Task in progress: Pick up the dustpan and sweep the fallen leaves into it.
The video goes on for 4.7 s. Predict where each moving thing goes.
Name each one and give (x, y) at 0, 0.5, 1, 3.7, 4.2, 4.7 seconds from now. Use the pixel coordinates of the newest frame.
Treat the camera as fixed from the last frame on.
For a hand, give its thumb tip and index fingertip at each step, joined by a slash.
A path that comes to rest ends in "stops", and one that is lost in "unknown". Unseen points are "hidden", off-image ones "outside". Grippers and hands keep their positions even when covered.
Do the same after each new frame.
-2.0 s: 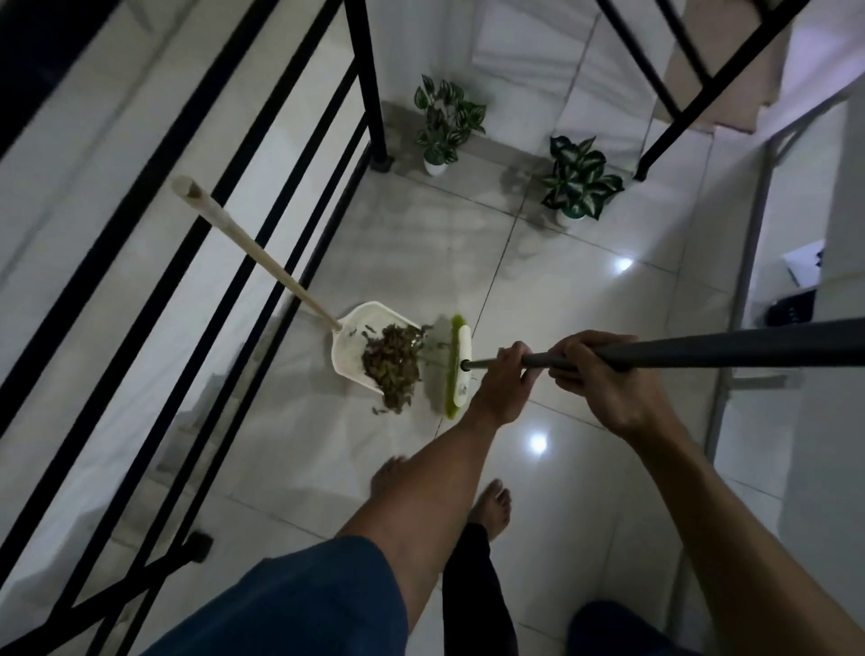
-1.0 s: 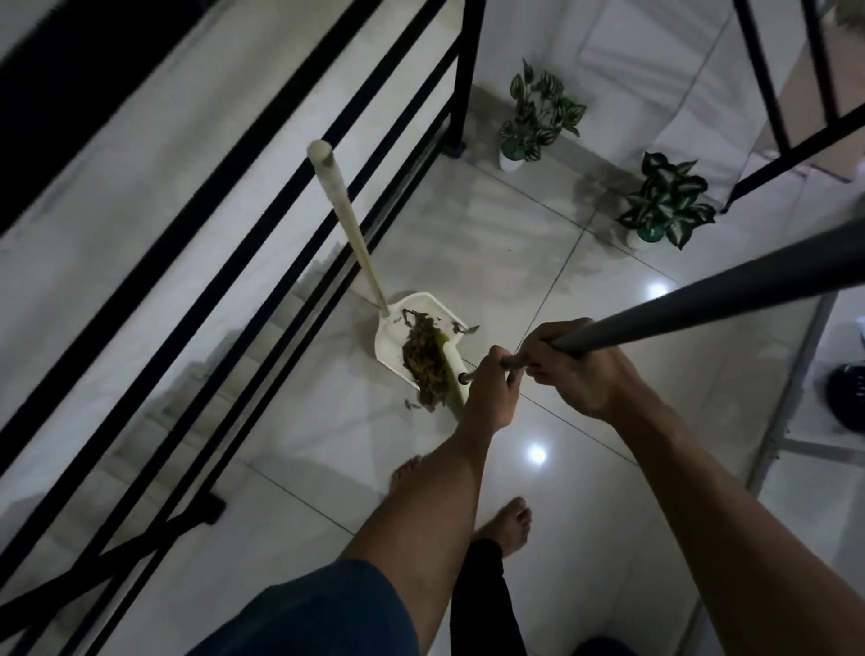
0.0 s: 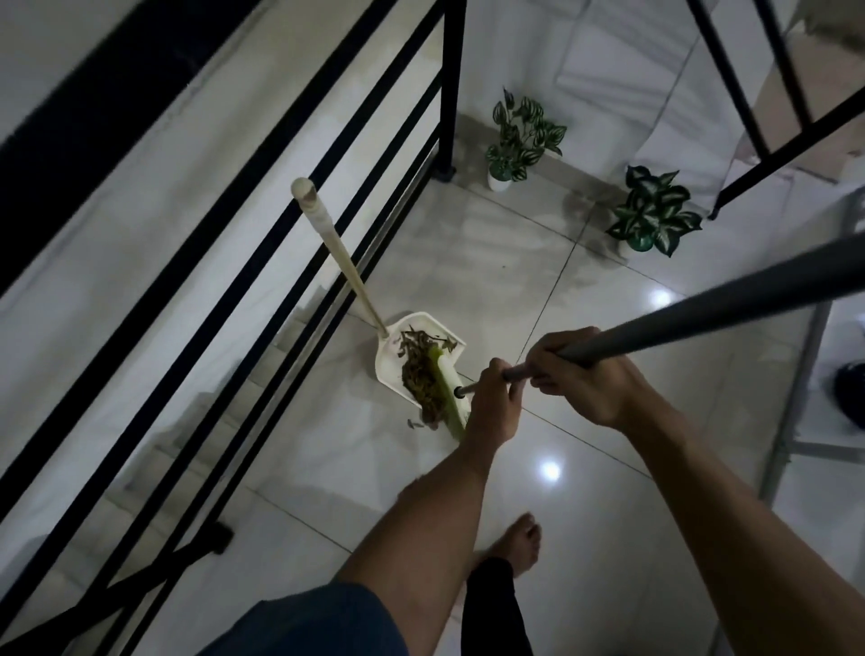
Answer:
broom with gray handle and green bristles: (518, 373) (572, 431) (515, 472) (475, 381) (465, 381) (457, 381)
left hand: (527, 368)/(513, 377) (569, 428)/(554, 427) (506, 467)/(492, 472) unknown
right hand: (533, 358)/(525, 378) (607, 423)/(595, 448) (539, 462)/(536, 484) (488, 353)/(483, 364) unknown

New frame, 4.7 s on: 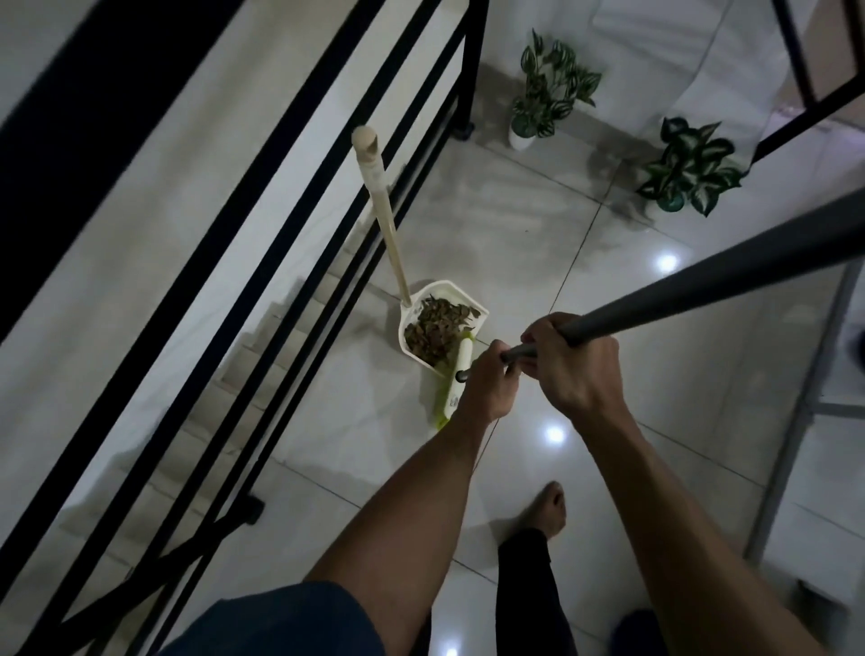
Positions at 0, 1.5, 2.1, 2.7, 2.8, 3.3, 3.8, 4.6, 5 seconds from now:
broom with gray handle and green bristles: (518, 353) (652, 335) (537, 324) (547, 454) (570, 478) (513, 472) (538, 450) (502, 556) (529, 498)
cream long-handled dustpan: (435, 319) (414, 408) (428, 424) (429, 434) (430, 433) (438, 427) (424, 448) (415, 460) (413, 462)
pile of dry fallen leaves: (437, 330) (464, 458) (474, 482) (466, 551) (463, 558) (471, 556) (446, 581) (422, 607) (418, 608)
left hand: (523, 357)/(512, 360) (370, 442)/(364, 442) (395, 509)/(389, 504) (402, 535)/(399, 531) (398, 541)/(396, 538) (406, 525)/(400, 524) (376, 578)/(366, 574) (358, 609)/(352, 607) (356, 613)/(350, 606)
right hand: (533, 329)/(521, 343) (651, 294)/(650, 313) (538, 365)/(550, 360) (529, 484)/(548, 511) (551, 451)/(568, 475) (503, 500)/(526, 510) (534, 429)/(550, 441) (504, 553)/(520, 556) (535, 462)/(550, 510)

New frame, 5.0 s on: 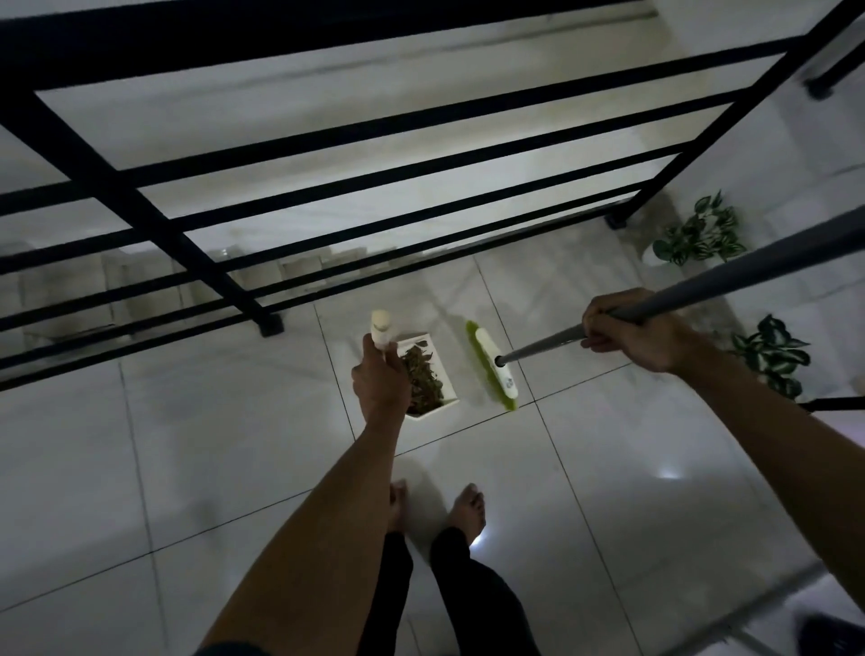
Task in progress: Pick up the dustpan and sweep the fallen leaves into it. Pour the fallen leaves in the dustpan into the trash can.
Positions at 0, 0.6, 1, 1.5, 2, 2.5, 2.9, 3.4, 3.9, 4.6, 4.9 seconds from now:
broom with gray handle and green bristles: (568, 335) (513, 377) (603, 385) (641, 404) outside outside outside outside outside outside outside
cream long-handled dustpan: (420, 375) (414, 379) (434, 390) (475, 389) (602, 434) (751, 511) (824, 580) outside outside outside outside
pile of dry fallen leaves: (420, 380) (419, 385) (441, 392) (478, 395) (598, 436) (745, 509) (820, 574) outside outside outside outside
left hand: (390, 344)/(383, 344) (378, 346)/(373, 348) (310, 361)/(310, 360) (328, 373)/(331, 375) (619, 295)/(600, 294) outside/(853, 368) outside outside unknown
right hand: (585, 323)/(583, 338) (518, 359)/(518, 377) (612, 355)/(604, 378) (651, 376)/(643, 400) outside outside outside outside unknown

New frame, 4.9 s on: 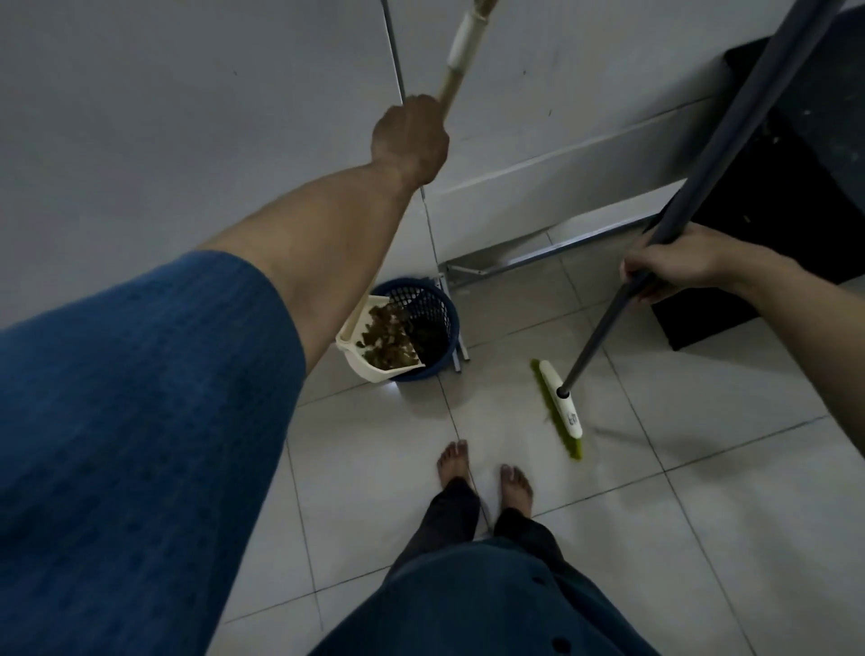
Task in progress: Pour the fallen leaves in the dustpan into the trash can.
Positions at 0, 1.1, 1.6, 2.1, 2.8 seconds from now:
broom with gray handle and green bristles: (626, 292) (635, 319) (625, 304) (640, 213) (668, 124)
cream long-handled dustpan: (374, 339) (392, 331) (388, 329) (411, 299) (535, 220)
left hand: (429, 124)/(419, 118) (457, 166)/(440, 154) (427, 137)/(405, 125) outside (523, 122)/(521, 118)
right hand: (631, 266)/(627, 281) (634, 295)/(631, 311) (624, 284)/(621, 299) (643, 209)/(646, 198) (658, 157)/(649, 152)

